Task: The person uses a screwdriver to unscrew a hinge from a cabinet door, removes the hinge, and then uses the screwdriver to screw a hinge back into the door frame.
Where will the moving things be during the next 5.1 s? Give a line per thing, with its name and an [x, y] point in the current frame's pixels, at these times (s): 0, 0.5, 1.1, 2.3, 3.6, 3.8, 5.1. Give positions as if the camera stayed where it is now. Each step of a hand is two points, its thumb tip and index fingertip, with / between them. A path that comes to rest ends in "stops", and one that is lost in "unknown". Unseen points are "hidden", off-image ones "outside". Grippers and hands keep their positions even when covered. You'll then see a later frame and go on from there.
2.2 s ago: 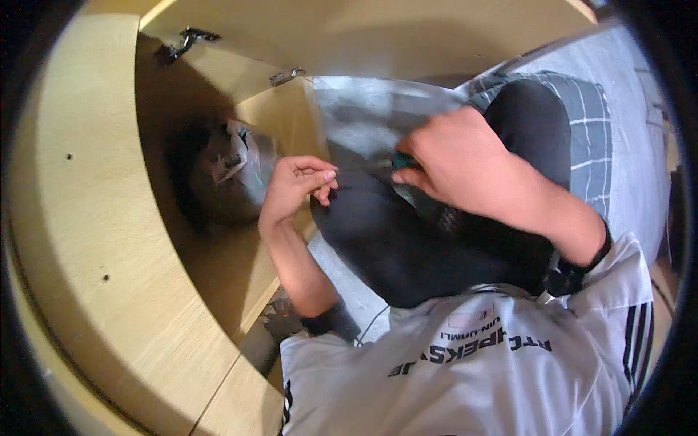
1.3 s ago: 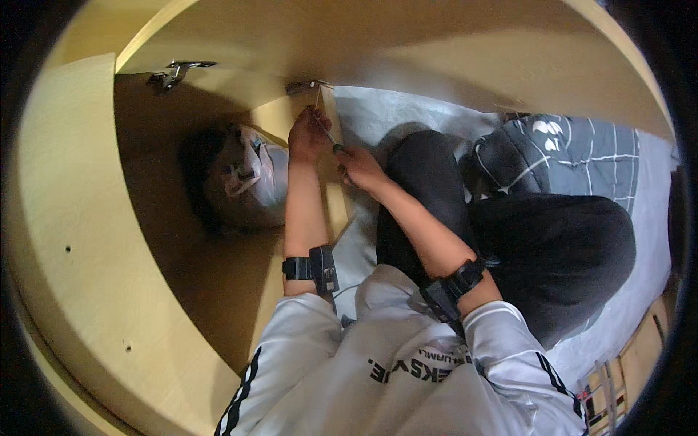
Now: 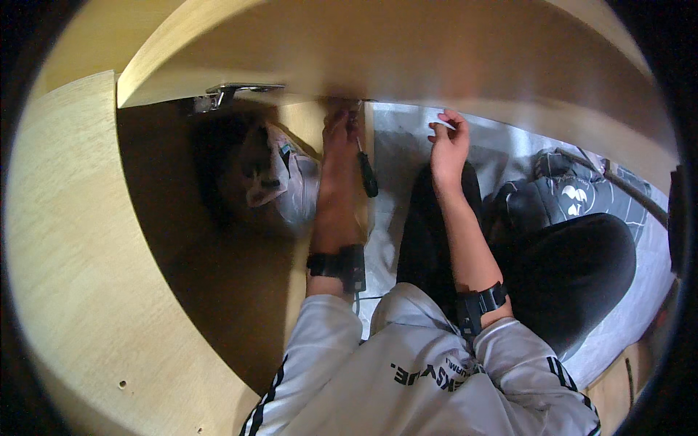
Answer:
green-handled screwdriver: [363, 161] [352, 149] [360, 149] [430, 170] [363, 159] [364, 157] [370, 149]
left hand: [344, 109]/[348, 105] [340, 101]/[343, 95] [328, 93]/[335, 90] [414, 127]/[420, 122] [330, 110]/[336, 110] [328, 103]/[334, 106] [324, 94]/[334, 95]
right hand: [440, 123]/[446, 113] [387, 156]/[393, 143] [359, 171]/[357, 165] [412, 197]/[415, 184] [366, 191]/[366, 177] [364, 194]/[366, 175] [371, 183]/[368, 164]

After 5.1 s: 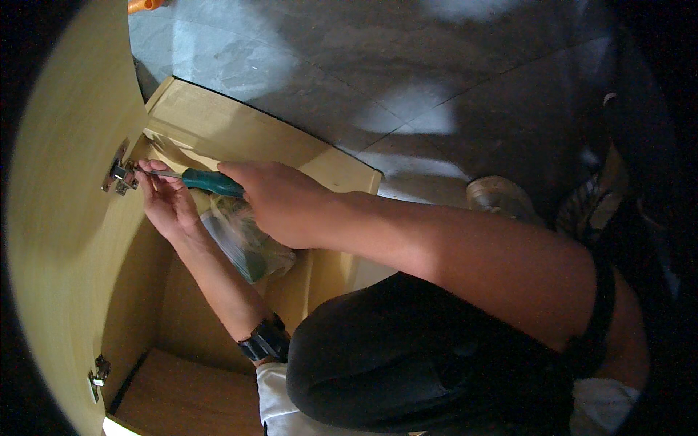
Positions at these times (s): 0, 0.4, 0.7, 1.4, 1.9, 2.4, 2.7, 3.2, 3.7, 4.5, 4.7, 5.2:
green-handled screwdriver: [191, 178] [186, 181] [182, 190] [198, 183] [191, 178] [199, 175] [207, 158] [217, 166] [218, 164] [221, 167] [221, 162] [224, 173]
left hand: [139, 176]/[144, 162] [139, 178]/[143, 163] [138, 178]/[140, 163] [153, 173]/[154, 156] [152, 145]/[154, 130] [153, 144]/[151, 131] [152, 154]/[145, 143] [157, 157]/[153, 144] [154, 169]/[153, 153] [163, 161]/[160, 150] [164, 157]/[160, 149] [172, 158]/[172, 153]
right hand: [252, 193]/[230, 170] [247, 200]/[227, 175] [235, 204]/[223, 183] [231, 204]/[227, 179] [226, 200]/[221, 186] [242, 198]/[225, 170] [249, 173]/[226, 147] [248, 197]/[244, 169] [256, 185]/[248, 167] [249, 198]/[247, 179] [251, 190]/[243, 163] [252, 187]/[258, 181]

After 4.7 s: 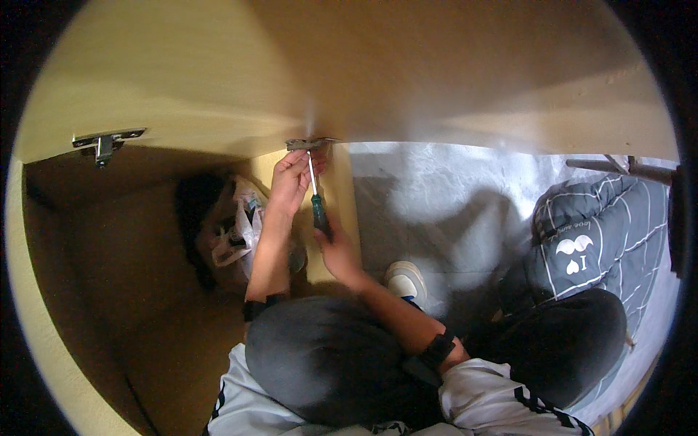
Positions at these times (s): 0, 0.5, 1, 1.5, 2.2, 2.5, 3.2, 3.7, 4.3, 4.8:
right hand: [316, 230]/[323, 214] [334, 232]/[327, 231] [347, 222]/[335, 227] [333, 231]/[323, 232] [332, 219]/[338, 215] [320, 219]/[327, 217] [322, 218]/[338, 209] [325, 222]/[338, 211] [312, 224]/[311, 221] [322, 221]/[332, 210]

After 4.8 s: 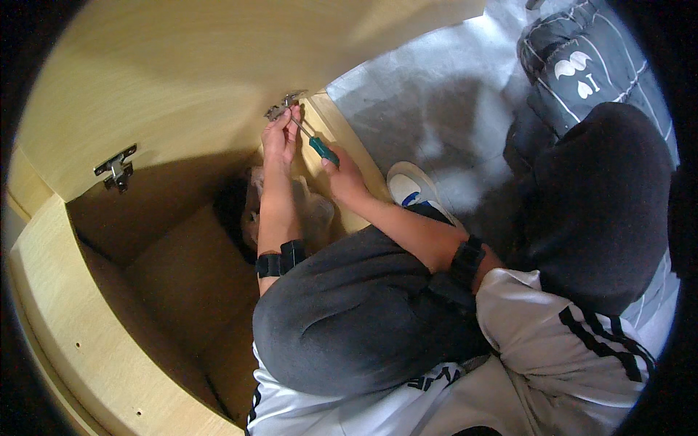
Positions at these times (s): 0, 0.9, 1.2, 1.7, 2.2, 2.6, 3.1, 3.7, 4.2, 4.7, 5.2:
green-handled screwdriver: [314, 142] [315, 140] [317, 140] [312, 143] [313, 145] [308, 146] [306, 147] [309, 147] [308, 156] [305, 149] [302, 151]
left hand: [287, 112]/[290, 108] [289, 110]/[293, 106] [290, 112]/[294, 107] [289, 111]/[293, 106] [289, 114]/[291, 108] [287, 114]/[292, 108] [287, 114]/[291, 108] [287, 113]/[291, 108] [277, 125]/[284, 117] [272, 123]/[282, 117] [272, 121]/[280, 117]
right hand: [326, 156]/[333, 144] [332, 148]/[323, 151] [325, 157]/[334, 145] [319, 164]/[322, 156] [315, 166]/[321, 154] [319, 148]/[306, 158] [319, 152]/[313, 161] [319, 155]/[311, 159] [322, 160]/[318, 171] [315, 156]/[311, 167] [310, 170]/[316, 162]

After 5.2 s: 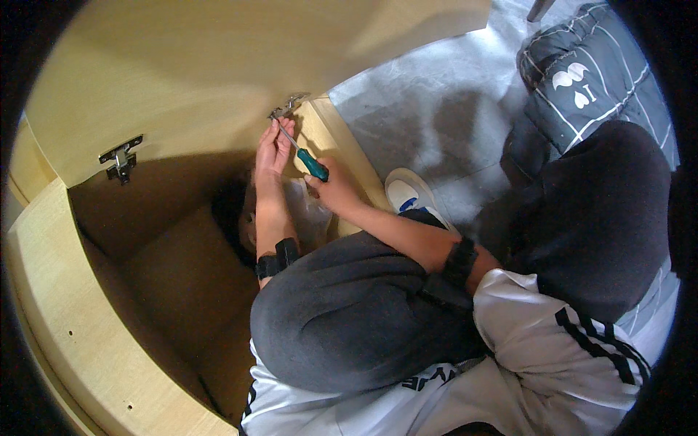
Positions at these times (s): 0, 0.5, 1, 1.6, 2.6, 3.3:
right hand: [309, 173]/[315, 166] [308, 170]/[299, 177] [311, 158]/[305, 172] [310, 166]/[312, 165] [313, 166]/[310, 165] [304, 177]/[304, 173]

